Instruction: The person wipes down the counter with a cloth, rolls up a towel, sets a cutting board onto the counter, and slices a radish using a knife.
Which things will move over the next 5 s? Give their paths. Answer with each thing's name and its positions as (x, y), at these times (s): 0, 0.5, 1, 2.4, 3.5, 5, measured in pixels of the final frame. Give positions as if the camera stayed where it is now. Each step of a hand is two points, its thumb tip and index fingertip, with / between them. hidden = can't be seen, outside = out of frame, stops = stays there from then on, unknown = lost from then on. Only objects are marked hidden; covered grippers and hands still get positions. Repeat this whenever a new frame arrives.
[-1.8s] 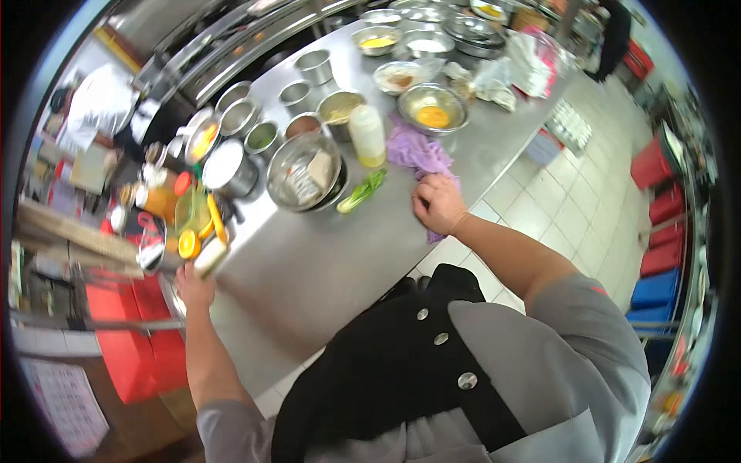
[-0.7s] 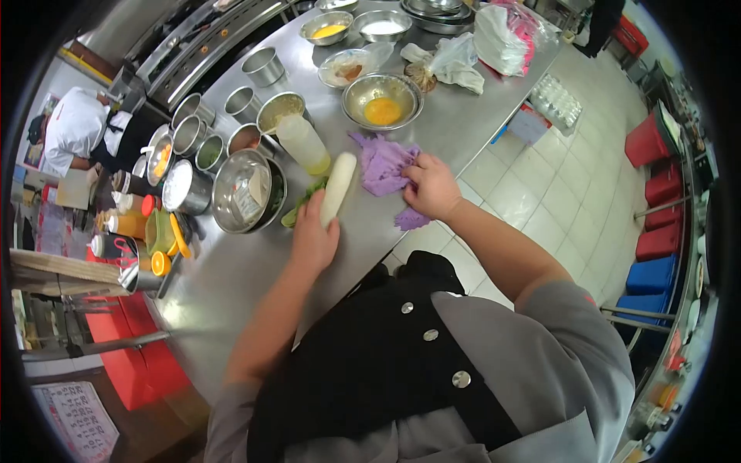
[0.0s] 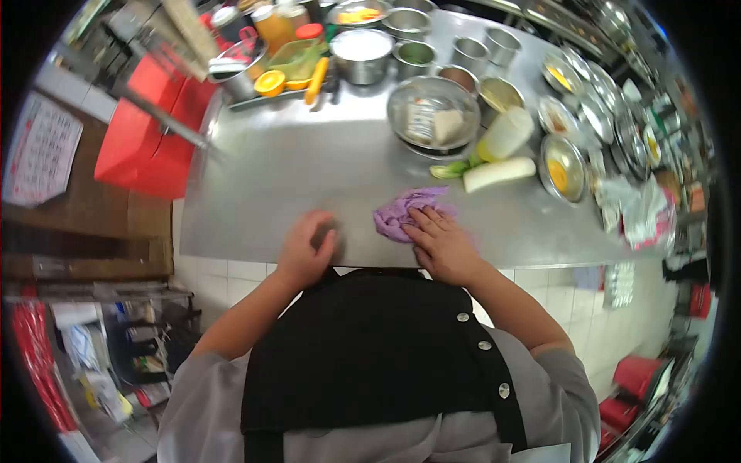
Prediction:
purple cleaning cloth: (408, 213) (334, 123) (192, 205) (544, 234) stops
off-white towel: (610, 206) (610, 206) (610, 206) (610, 206) (610, 206) (691, 231)
left hand: (331, 235)/(328, 216) (208, 315)/(204, 310) (224, 350)/(222, 348) unknown
right hand: (419, 249)/(408, 226) (306, 142)/(311, 120) (191, 227)/(182, 218) (588, 236)/(587, 234) unknown

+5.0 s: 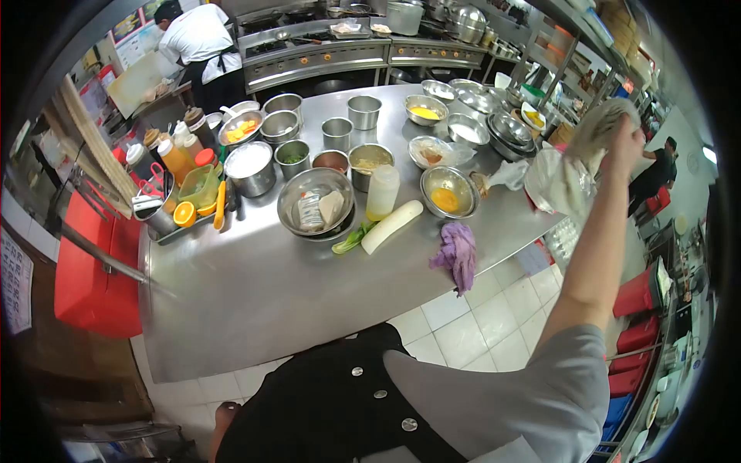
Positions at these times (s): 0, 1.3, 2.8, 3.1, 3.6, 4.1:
off-white towel: (582, 162) (238, 317) (174, 352) (198, 329) (190, 327) (212, 319)
left hand: (238, 405)/(236, 405) (208, 328)/(204, 322) (134, 354)/(133, 344) (108, 337)/(110, 330) (127, 379)/(131, 377) (129, 357)/(133, 355)
right hand: (626, 113)/(620, 114) (279, 268)/(285, 257) (257, 307)/(261, 300) (283, 224)/(286, 218) (349, 323)/(337, 315) (366, 281)/(361, 270)

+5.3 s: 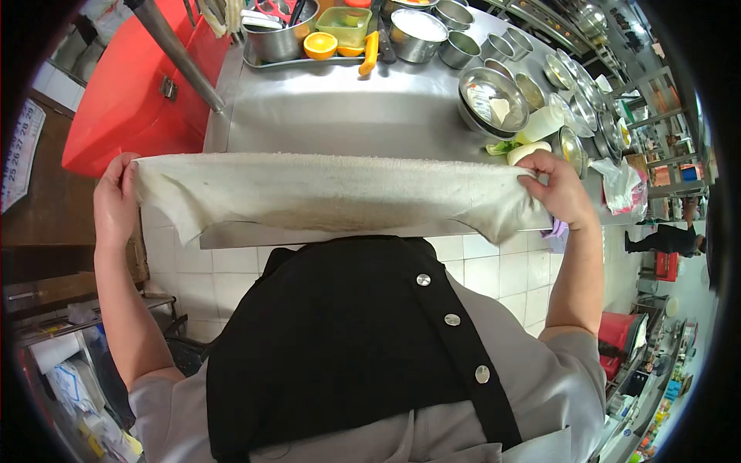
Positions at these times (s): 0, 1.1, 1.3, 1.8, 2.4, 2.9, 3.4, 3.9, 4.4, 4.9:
off-white towel: (342, 193) (359, 177) (351, 174) (343, 173) (335, 166) (366, 164) (360, 163) (355, 170) (351, 178) (348, 175)
left hand: (130, 163)/(133, 163) (163, 171)/(161, 164) (180, 171)/(180, 175) (221, 169)/(220, 162) (207, 173)/(199, 178) (232, 171)/(217, 177) (230, 171)/(217, 177) (217, 171)/(221, 170) (221, 180)/(211, 178) (234, 179)/(223, 174)
right hand: (528, 176)/(525, 167) (514, 167)/(517, 159) (498, 169)/(499, 167) (468, 162)/(470, 162) (482, 161)/(485, 163) (489, 166)/(493, 173) (468, 168)/(479, 170) (477, 164)/(482, 163) (473, 171)/(478, 167) (449, 173)/(459, 174)

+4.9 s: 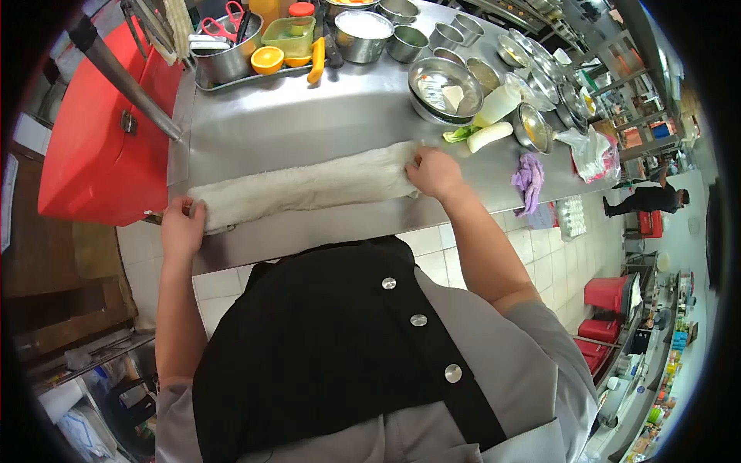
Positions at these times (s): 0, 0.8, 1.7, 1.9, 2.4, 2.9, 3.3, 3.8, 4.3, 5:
off-white towel: (307, 185) (307, 189) (306, 189) (304, 188) (302, 207) (306, 204) (305, 205) (322, 203) (313, 200) (303, 202)
left hand: (199, 205)/(188, 202) (189, 212)/(188, 217) (225, 223)/(216, 188) (221, 223)/(214, 191) (226, 223)/(212, 213) (221, 216)/(205, 191) (234, 222)/(220, 194) (242, 215)/(228, 188) (235, 214)/(222, 190) (202, 217)/(193, 220)
right hand: (409, 168)/(419, 167) (423, 170)/(431, 171) (394, 195)/(387, 161) (387, 208)/(386, 174) (378, 202)/(379, 181) (387, 186)/(388, 153) (379, 198)/(383, 165) (389, 195)/(395, 164) (381, 191)/(385, 161) (409, 176)/(408, 164)

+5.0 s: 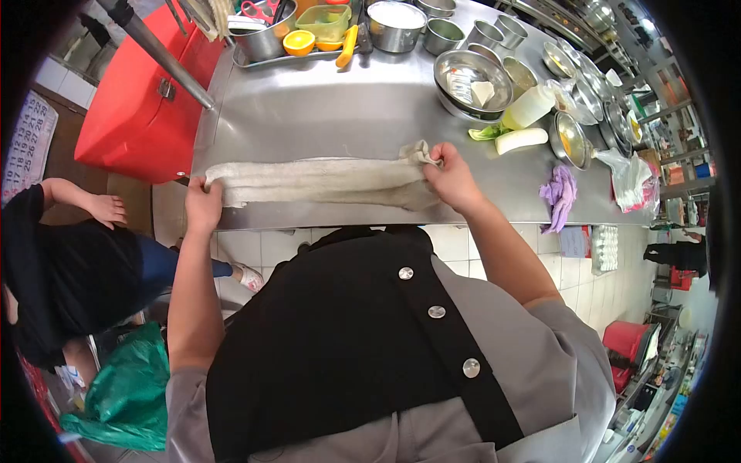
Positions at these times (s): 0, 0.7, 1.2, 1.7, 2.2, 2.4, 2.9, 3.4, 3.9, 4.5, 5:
left hand: (217, 180)/(210, 181) (224, 174)/(205, 170) (223, 185)/(214, 184) (186, 259)/(178, 256) (208, 335)/(211, 340) (169, 333)/(172, 339) (159, 321)/(160, 325) (98, 242)/(100, 246) (91, 166)/(94, 167) (118, 74)/(121, 73) outside
right hand: (423, 166)/(425, 156) (410, 185)/(414, 144) (417, 193)/(413, 164) (420, 171)/(422, 141) (171, 194)/(160, 188) (105, 148)/(105, 134) (114, 80)/(124, 67) (115, 60)/(125, 51) (130, 45)/(139, 37) (144, 24)/(151, 14) (157, 14)/(163, 6)

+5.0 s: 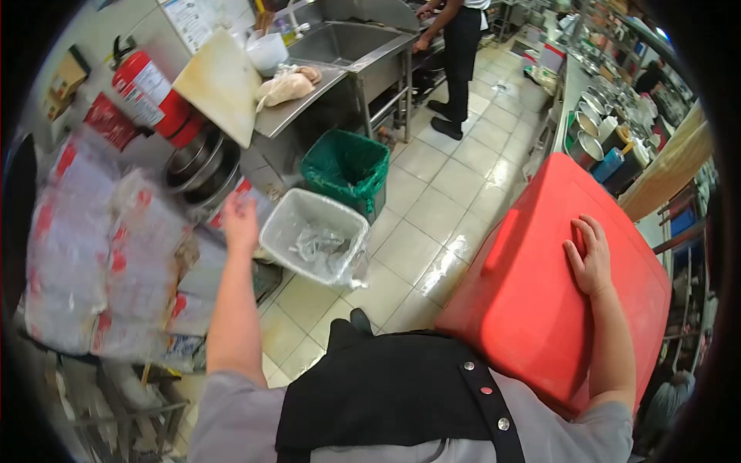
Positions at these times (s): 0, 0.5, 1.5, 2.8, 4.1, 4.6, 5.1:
white plastic cutting board: (221, 84) (222, 82) (213, 129) (409, 369) (473, 419) (506, 425) (534, 425)
left hand: (251, 198)/(236, 192) (198, 92)/(203, 97) (191, 142)/(188, 142) (383, 383)/(382, 369) (459, 432)/(445, 440) (494, 441)/(487, 445) (529, 438)/(523, 442)
right hand: (570, 243)/(578, 223) (562, 223)/(575, 215) (562, 221)/(576, 214) outside/(625, 456) (661, 413)/(658, 410) (679, 370)/(676, 368) (683, 325)/(679, 326)

